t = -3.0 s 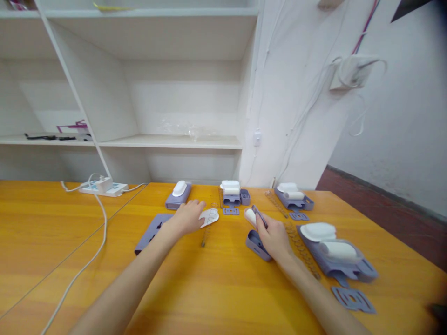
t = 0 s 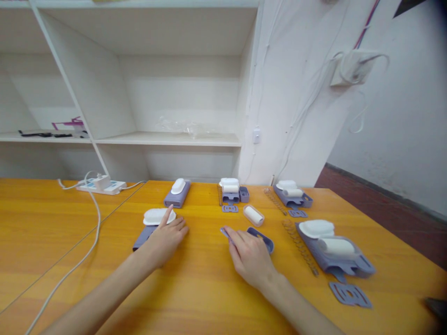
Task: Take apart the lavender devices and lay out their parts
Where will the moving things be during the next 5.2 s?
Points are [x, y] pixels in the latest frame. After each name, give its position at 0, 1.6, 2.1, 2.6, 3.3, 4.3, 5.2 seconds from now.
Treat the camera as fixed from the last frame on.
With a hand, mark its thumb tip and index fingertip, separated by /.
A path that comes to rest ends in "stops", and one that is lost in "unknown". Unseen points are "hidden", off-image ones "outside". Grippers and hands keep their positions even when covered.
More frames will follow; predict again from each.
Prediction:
lavender oval end cap: [263, 240] [256, 242] [223, 316] [123, 228] hidden [135, 233] [135, 233]
lavender slotted plate: [226, 234] hidden [142, 271] stops
white roller in clear cover: [254, 216] [254, 216] [254, 216] [252, 215] [201, 234] [164, 238] [148, 231]
right hand: [233, 243]/[225, 229] [262, 254]/[253, 244] [225, 286]/[217, 283] [255, 222]/[253, 211] [204, 246]/[200, 237] [189, 259]/[184, 240] [224, 252]/[214, 238]

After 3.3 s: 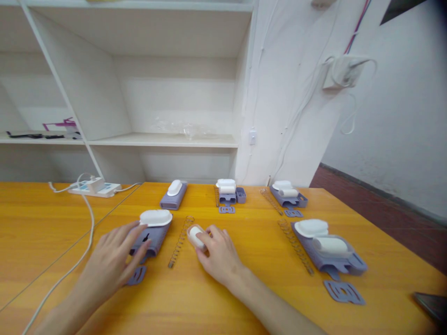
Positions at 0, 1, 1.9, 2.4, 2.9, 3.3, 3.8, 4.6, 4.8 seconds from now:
white roller in clear cover: [197, 236] [159, 241] [142, 234] stops
lavender device body: [174, 198] [174, 198] [174, 198] [180, 195] [181, 192] [202, 193] [222, 248] [217, 243] [212, 234]
white oval brush: [175, 188] [175, 188] [175, 188] [180, 183] [180, 183] [203, 184] [220, 232] [213, 229] [207, 223]
clear plastic cover: hidden hidden hidden hidden hidden [222, 184] [246, 247] [255, 241] [256, 227]
white roller: hidden hidden hidden hidden hidden hidden [244, 247] [236, 235] [230, 225]
lavender oval end cap: [170, 205] [170, 205] [170, 205] [175, 201] [181, 198] [186, 195] [205, 246] [200, 243] [195, 238]
left hand: [147, 247]/[148, 227] [143, 256]/[159, 247] [153, 222]/[156, 204] [186, 195]/[177, 185] [184, 195]/[174, 182] [198, 203]/[192, 174] [215, 261]/[220, 221] [213, 257]/[213, 220] [210, 247]/[205, 212]
right hand: [201, 249]/[197, 240] [185, 262]/[179, 243] [221, 254]/[211, 240] [227, 255]/[217, 241] [231, 250]/[222, 237] [240, 231]/[246, 207] [237, 265]/[234, 228] [244, 254]/[247, 226] [248, 237]/[254, 218]

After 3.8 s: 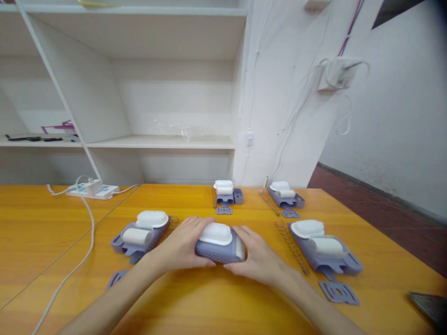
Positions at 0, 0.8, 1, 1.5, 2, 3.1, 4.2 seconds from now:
lavender device body: [217, 249] [212, 244] [207, 235] [209, 244] [208, 253] [211, 253] [210, 238]
white oval brush: [215, 234] [208, 231] [202, 224] [204, 230] [204, 236] [207, 241] [206, 228]
clear plastic cover: [240, 248] [250, 242] [251, 228] [239, 239] [240, 247] [242, 253] [236, 241]
white roller: [239, 248] [231, 236] [226, 226] [230, 237] [231, 245] [234, 249] hidden
lavender oval end cap: [200, 248] [196, 245] [191, 240] [190, 245] [190, 251] [192, 253] [195, 244]
left hand: [210, 263]/[215, 222] [209, 259]/[208, 221] [205, 249]/[201, 213] [203, 262]/[205, 219] [204, 269]/[207, 223] [207, 266]/[211, 229] [208, 249]/[205, 217]
right hand: [231, 266]/[229, 229] [239, 255]/[242, 227] [243, 238]/[250, 218] [231, 261]/[232, 229] [224, 268]/[235, 243] [228, 272]/[235, 244] [234, 220]/[238, 223]

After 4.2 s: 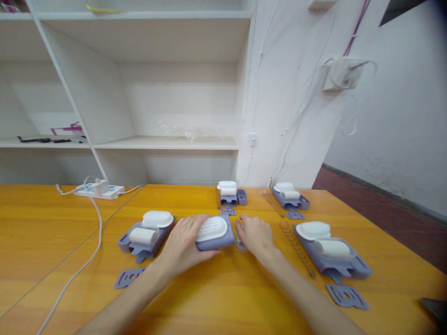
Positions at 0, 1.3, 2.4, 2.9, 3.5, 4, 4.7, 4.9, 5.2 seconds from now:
lavender device body: [216, 238] [221, 247] [226, 232] [226, 232] [231, 231] [233, 231] stops
white oval brush: [212, 228] [218, 237] [218, 212] [216, 227] [221, 226] [225, 224] [224, 227] [218, 216] [210, 224]
clear plastic cover: [240, 242] [259, 235] stops
lavender oval end cap: [200, 244] [211, 258] [225, 254] [224, 254] [228, 253] [231, 252] stops
left hand: [214, 250]/[210, 218] [218, 254]/[212, 228] [221, 210]/[225, 213] [222, 207]/[228, 213] [227, 210]/[226, 215] [231, 214]/[229, 217] [229, 218]/[230, 212] [223, 208]/[222, 203] [214, 221]/[209, 216]
right hand: [239, 221]/[242, 224] [220, 243]/[226, 224] [229, 215]/[234, 203] [226, 215]/[233, 204] [235, 215]/[240, 205] [238, 215]/[241, 206] [237, 215]/[237, 207] [238, 215]/[236, 208] [240, 215]/[237, 211]

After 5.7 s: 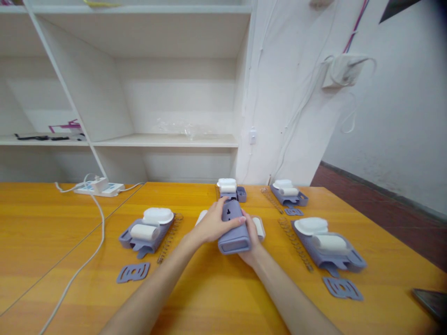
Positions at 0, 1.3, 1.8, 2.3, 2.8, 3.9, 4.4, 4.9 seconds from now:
lavender device body: [234, 228] [223, 208] [224, 209] [223, 207] [226, 207] [228, 202] [208, 191] [194, 178]
lavender oval end cap: [235, 245] [225, 231] [225, 231] [227, 231] [227, 227] [232, 223] [222, 235] [258, 233]
metal coil spring: hidden hidden hidden hidden hidden hidden [216, 220] [250, 204]
left hand: [239, 215]/[228, 196] [231, 192]/[221, 184] [231, 190]/[225, 186] [222, 180]/[222, 185] [234, 195]/[223, 188] [235, 189]/[225, 184] [212, 177]/[202, 176] [197, 164]/[182, 164]
right hand: [239, 209]/[227, 211] [224, 226]/[222, 225] [222, 229]/[222, 228] [224, 229]/[223, 225] [223, 225]/[224, 228] [229, 223]/[228, 224] [219, 237]/[221, 235] [254, 235]/[258, 230]

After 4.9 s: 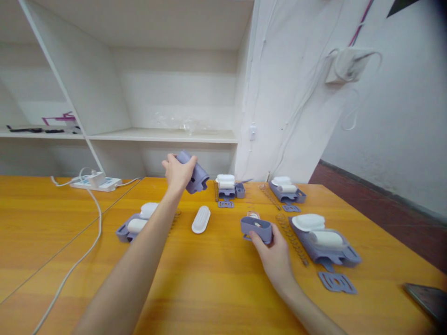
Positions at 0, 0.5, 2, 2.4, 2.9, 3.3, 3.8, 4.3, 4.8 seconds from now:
lavender device body: [193, 173] [224, 239] [217, 232] stops
lavender oval end cap: [256, 229] [255, 214] [245, 240] stops
metal coil spring: [249, 200] [250, 190] [237, 201] [237, 202] [222, 184] [228, 190] [255, 190] [250, 193] [239, 200]
lavender slotted plate: [245, 181] [245, 169] [252, 196] [252, 198] [248, 201] [228, 207] stops
left hand: [196, 159]/[180, 159] [239, 225]/[231, 209] [231, 208]/[237, 202] [236, 204]/[234, 207] [212, 184]/[218, 197] [224, 193]/[227, 205] [220, 193]/[225, 189] [226, 196]/[225, 188] [228, 198]/[229, 189]
right hand: [252, 231]/[256, 226] [253, 215]/[257, 208] [250, 206]/[251, 200] [253, 198]/[244, 202] [245, 200]/[246, 198] [240, 196]/[236, 199] [251, 192]/[247, 198] [246, 196]/[243, 202] [244, 196]/[240, 202]

